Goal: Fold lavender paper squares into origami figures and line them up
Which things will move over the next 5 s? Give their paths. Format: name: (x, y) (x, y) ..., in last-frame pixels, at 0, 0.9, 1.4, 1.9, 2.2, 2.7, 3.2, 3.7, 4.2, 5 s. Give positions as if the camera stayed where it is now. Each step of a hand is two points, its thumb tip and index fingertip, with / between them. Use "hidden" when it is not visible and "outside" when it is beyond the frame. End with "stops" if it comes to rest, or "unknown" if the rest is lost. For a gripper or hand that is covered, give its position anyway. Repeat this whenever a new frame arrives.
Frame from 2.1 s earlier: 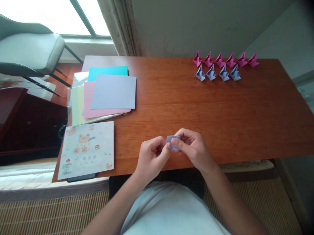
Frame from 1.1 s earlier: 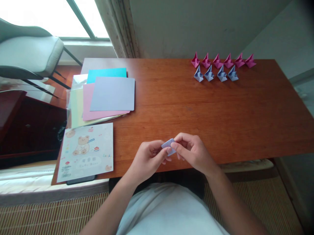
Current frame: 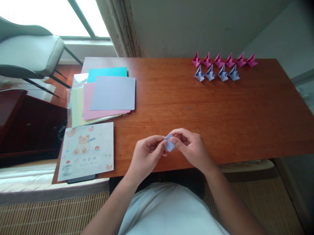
small folded lavender paper: (169, 142) (170, 137) stops
left hand: (170, 141)/(170, 143) (167, 145)/(171, 138) (167, 143)/(172, 139) (167, 140)/(171, 140) (166, 138)/(171, 139) (168, 136)/(170, 136) (167, 134)/(170, 134) (166, 142)/(170, 141) stops
right hand: (170, 139)/(170, 139) (175, 142)/(169, 140) (174, 143)/(172, 142) (174, 139)/(173, 142) (173, 138)/(173, 140) (173, 135)/(174, 138) (173, 133)/(173, 138) (175, 143)/(171, 142) stops

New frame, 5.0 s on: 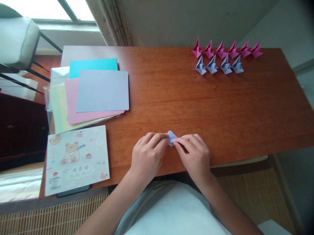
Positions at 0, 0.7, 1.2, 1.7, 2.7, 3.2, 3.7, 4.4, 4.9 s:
left hand: (166, 144)/(170, 143) (165, 137)/(168, 139) (165, 136)/(167, 136) (167, 136)/(169, 135) stops
right hand: (176, 142)/(174, 143) (175, 138)/(175, 142) (175, 136)/(178, 141) (174, 135)/(176, 139) (174, 133)/(172, 136) (174, 132)/(172, 136) (173, 133)/(172, 137) stops

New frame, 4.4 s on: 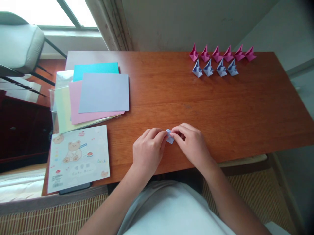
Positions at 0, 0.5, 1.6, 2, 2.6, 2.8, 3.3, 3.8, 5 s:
small folded lavender paper: (170, 136) (169, 136) (171, 142) (170, 143) (170, 144) (170, 144) (170, 144) (169, 138) (172, 136)
left hand: (167, 136)/(167, 135) (166, 136)/(167, 136) (173, 144)/(173, 143) (173, 147)/(173, 144) (173, 146)/(173, 145) (173, 146)/(172, 145) (175, 145)/(172, 146) (175, 143)/(170, 142) (179, 141)/(174, 145)
right hand: (171, 133)/(172, 137) (172, 134)/(172, 135) (176, 139)/(173, 140) (174, 141)/(176, 144) (172, 142)/(173, 144) (172, 141)/(173, 144) (171, 142)/(172, 145) (174, 135)/(173, 138) (176, 138)/(177, 145)

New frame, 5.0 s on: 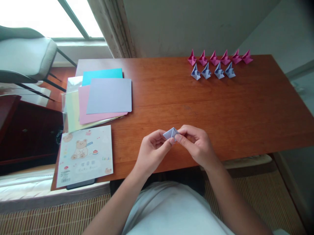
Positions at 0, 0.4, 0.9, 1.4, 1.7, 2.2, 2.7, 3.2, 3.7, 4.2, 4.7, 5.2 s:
small folded lavender paper: (171, 134) (171, 134) (169, 146) (171, 152) (171, 152) (173, 145) (172, 136) (171, 140) (171, 139) (170, 139) (169, 138) (167, 139)
left hand: (178, 139)/(174, 143) (177, 138)/(172, 143) (176, 145)/(166, 155) (176, 146)/(166, 160) (174, 144)/(164, 159) (176, 140)/(173, 154) (179, 140)/(174, 150) (173, 140)/(166, 152) (166, 133)/(169, 148) (169, 137)/(169, 139) (168, 137)/(168, 138) (173, 137)/(168, 137)
right hand: (175, 136)/(177, 143) (175, 136)/(176, 143) (174, 145)/(177, 153) (173, 149)/(178, 159) (173, 149)/(177, 158) (174, 142)/(177, 151) (175, 137)/(176, 145) (182, 141)/(173, 140) (176, 140)/(173, 141) (173, 136)/(171, 135) (170, 135)/(168, 135) (173, 147)/(167, 146)

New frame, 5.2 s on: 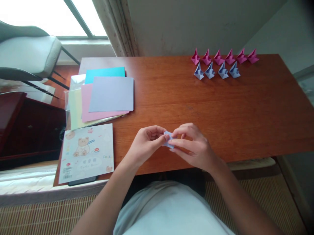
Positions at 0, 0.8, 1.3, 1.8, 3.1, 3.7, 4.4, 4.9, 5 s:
left hand: (174, 137)/(170, 137) (174, 139)/(171, 139) (172, 140)/(170, 141) (174, 138)/(173, 139) (174, 138)/(172, 135) (175, 139)/(172, 142) (174, 140)/(166, 149) (174, 139)/(169, 149) (171, 137)/(170, 148)
right hand: (174, 147)/(169, 146) (174, 145)/(171, 147) (170, 142)/(172, 145) (169, 138)/(172, 138) (170, 135)/(173, 136) (171, 134)/(175, 135) (171, 137)/(176, 138) (173, 136)/(178, 137) (174, 135)/(179, 136)

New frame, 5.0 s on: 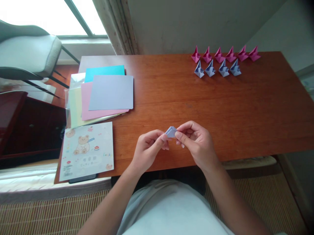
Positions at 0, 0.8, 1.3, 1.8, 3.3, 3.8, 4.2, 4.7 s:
left hand: (170, 135)/(170, 146) (170, 136)/(169, 139) (172, 135)/(169, 139) (171, 135)/(169, 139) (172, 140)/(170, 148) (170, 142)/(164, 150) (173, 142)/(171, 140) (170, 141)/(167, 141)
right hand: (174, 133)/(178, 134) (175, 134)/(173, 135) (173, 137)/(175, 144) (172, 136)/(172, 143) (175, 138)/(176, 145) (176, 140)/(177, 147) (173, 142)/(174, 149) (172, 142)/(172, 144)

